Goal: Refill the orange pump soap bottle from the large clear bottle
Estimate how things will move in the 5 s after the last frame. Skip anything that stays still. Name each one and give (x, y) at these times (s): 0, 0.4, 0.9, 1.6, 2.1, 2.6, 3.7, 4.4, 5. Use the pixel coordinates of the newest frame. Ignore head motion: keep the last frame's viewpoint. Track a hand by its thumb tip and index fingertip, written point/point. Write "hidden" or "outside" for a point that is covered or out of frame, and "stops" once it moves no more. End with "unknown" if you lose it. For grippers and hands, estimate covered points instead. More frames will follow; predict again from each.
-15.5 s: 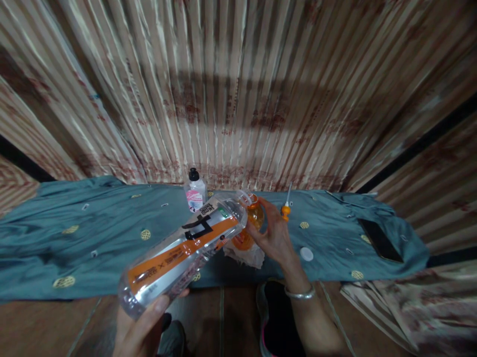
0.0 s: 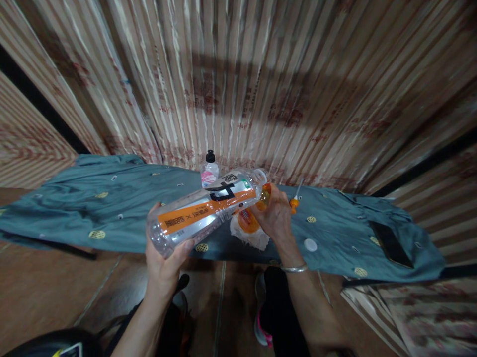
left hand: (192, 235)/(158, 206) (190, 237)/(160, 208) (193, 237)/(159, 207) (192, 236)/(158, 206) (191, 234)/(158, 207) (187, 234)/(156, 209) (185, 229)/(168, 208) (183, 224)/(167, 204) (183, 228)/(164, 205)

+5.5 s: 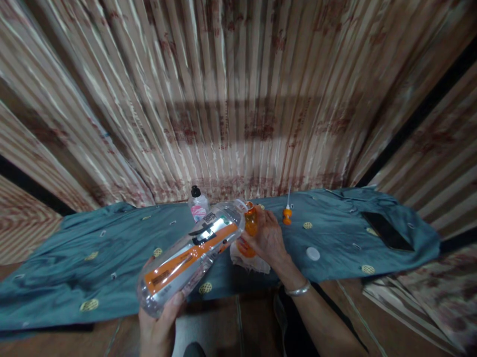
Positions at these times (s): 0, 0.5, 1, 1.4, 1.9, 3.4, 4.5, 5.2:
left hand: (176, 283)/(155, 261) (178, 284)/(149, 261) (178, 284)/(145, 260) stops

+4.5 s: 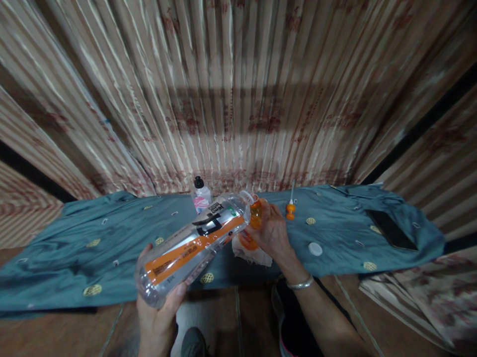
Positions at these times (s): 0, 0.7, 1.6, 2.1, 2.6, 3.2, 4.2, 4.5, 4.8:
left hand: (180, 275)/(148, 249) (184, 275)/(147, 248) (183, 275)/(148, 248) (181, 274)/(150, 249) (182, 274)/(148, 249) (182, 275)/(146, 249) (181, 275)/(149, 250) (181, 277)/(148, 250) (189, 283)/(147, 248)

